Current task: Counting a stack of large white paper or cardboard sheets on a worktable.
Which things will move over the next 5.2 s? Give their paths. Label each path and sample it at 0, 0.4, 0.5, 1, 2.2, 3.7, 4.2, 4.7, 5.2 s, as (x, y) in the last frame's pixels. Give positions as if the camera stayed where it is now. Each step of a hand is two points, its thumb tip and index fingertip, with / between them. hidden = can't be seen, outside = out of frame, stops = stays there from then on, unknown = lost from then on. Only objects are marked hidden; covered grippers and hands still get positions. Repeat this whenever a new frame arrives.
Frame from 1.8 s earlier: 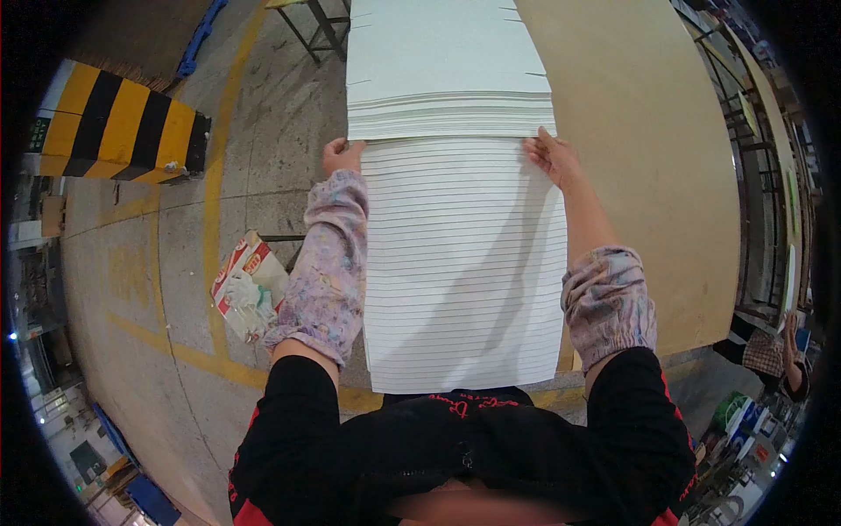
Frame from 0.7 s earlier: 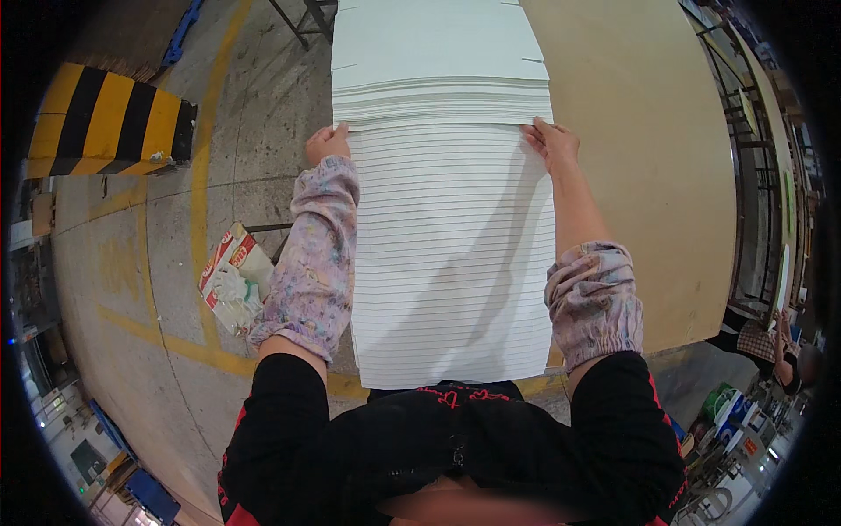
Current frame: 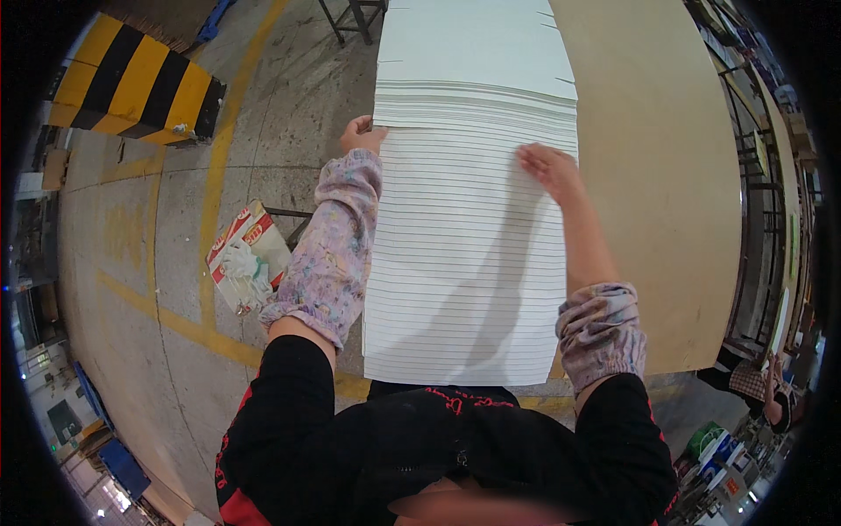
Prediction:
right hand: (537, 146)/(531, 148) (467, 141)/(454, 145) (490, 139)/(477, 143) (566, 140)/(564, 145) (574, 145)/(572, 153) (566, 134)/(569, 139) (560, 134)/(563, 139) (566, 141)/(563, 144) (481, 148)/(471, 151)

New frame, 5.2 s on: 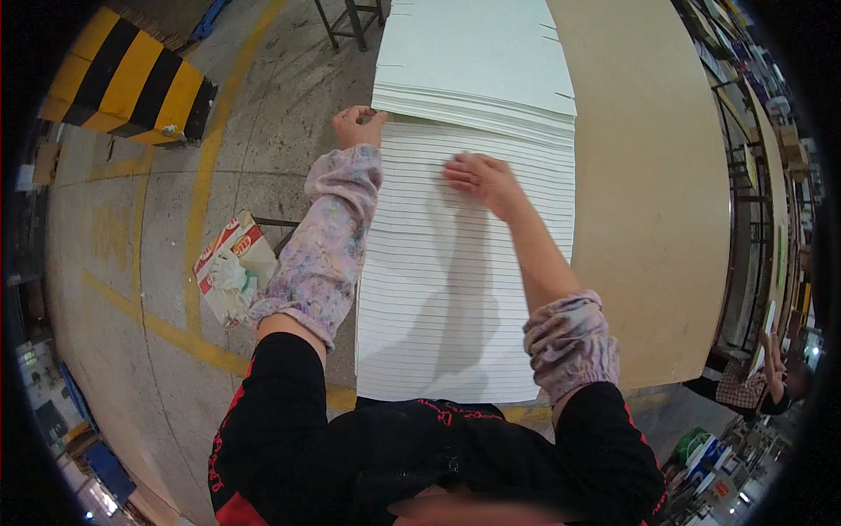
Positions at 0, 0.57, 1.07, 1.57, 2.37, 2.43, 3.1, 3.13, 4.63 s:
stack of white slotted cardboard sheets: (472, 53) (472, 55) (470, 56) (468, 59) (473, 60) (477, 60) (466, 58) (468, 57) (489, 93)
left hand: (378, 117)/(368, 117) (376, 106)/(369, 106) (377, 113)/(376, 119) (379, 117)/(371, 125) (379, 117)/(372, 127) (384, 118)/(376, 127) (393, 130)/(392, 135) (393, 129)/(391, 135) (410, 173)/(407, 154)
right hand: (470, 153)/(459, 156) (533, 137)/(519, 143) (558, 137)/(554, 144) (555, 142)/(557, 149) (556, 140)/(557, 147) (559, 144)/(560, 150) (558, 171)/(567, 172) (558, 170)/(566, 171) (481, 181)/(473, 179)

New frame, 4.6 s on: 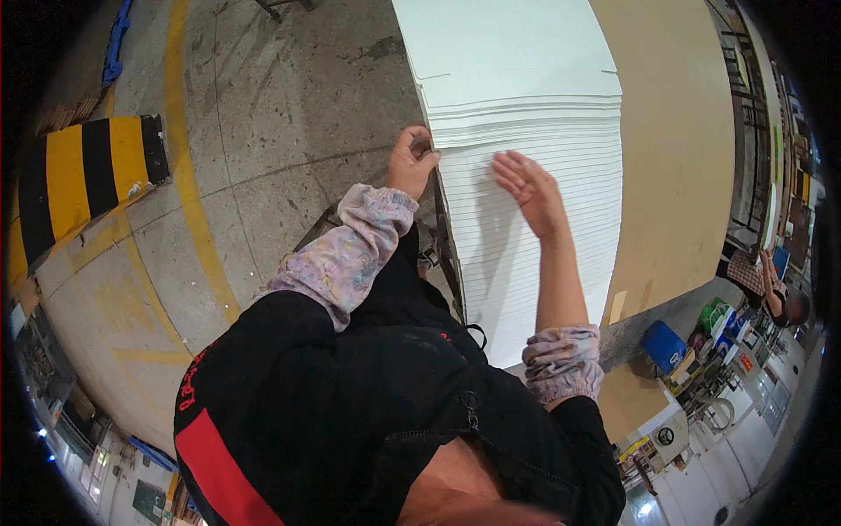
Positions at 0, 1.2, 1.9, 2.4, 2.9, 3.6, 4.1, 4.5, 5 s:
left hand: (439, 156)/(430, 136) (428, 129)/(427, 121) (425, 145)/(414, 155) (431, 136)/(420, 144) (436, 140)/(420, 140) (433, 150)/(426, 130) (433, 148)/(423, 133) (430, 144)/(412, 131) (429, 142)/(423, 144)
right hand: (527, 162)/(511, 153) (491, 146)/(477, 136) (544, 134)/(545, 144) (544, 132)/(545, 140) (545, 135)/(545, 139) (479, 154)/(490, 122) (493, 151)/(493, 128) (466, 155)/(456, 152) (548, 134)/(550, 138)

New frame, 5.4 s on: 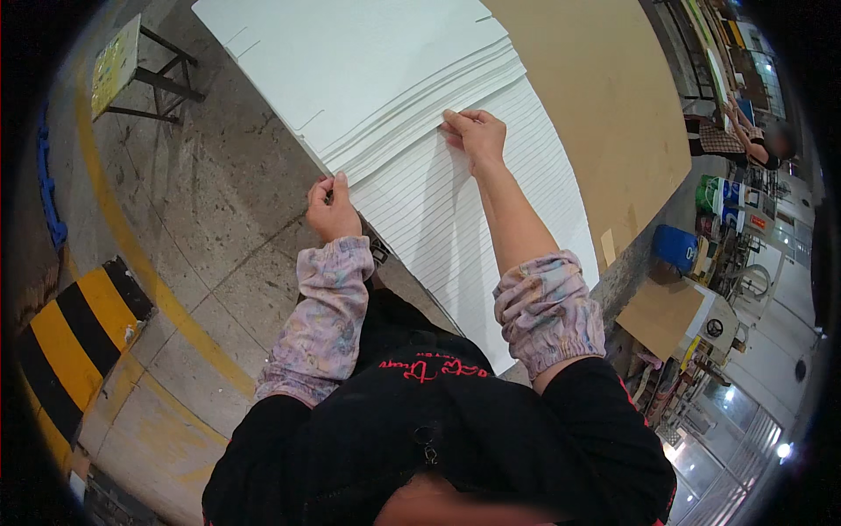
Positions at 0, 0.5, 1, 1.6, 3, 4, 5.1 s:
left hand: (339, 176)/(338, 185) (366, 183)/(340, 177) (364, 181)/(340, 172) (364, 178)/(339, 170) (360, 176)/(344, 167) (353, 174)/(340, 168) (351, 163)/(340, 164)
right hand: (448, 114)/(455, 117) (436, 137)/(444, 108) (414, 166)/(413, 133) (415, 166)/(412, 131) (411, 172)/(408, 142) (402, 174)/(400, 135) (413, 161)/(412, 123)

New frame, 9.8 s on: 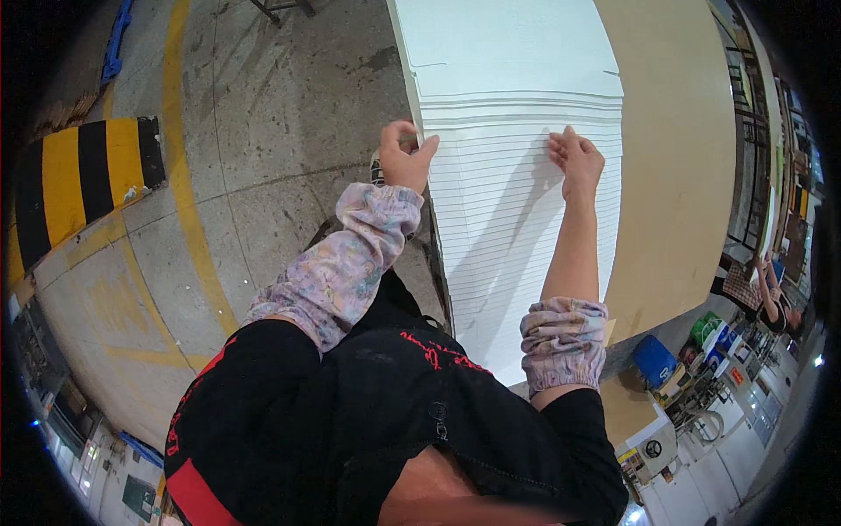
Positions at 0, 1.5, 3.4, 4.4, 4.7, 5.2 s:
right hand: (568, 129)/(562, 136) (584, 124)/(583, 131) (481, 162)/(492, 127) stops

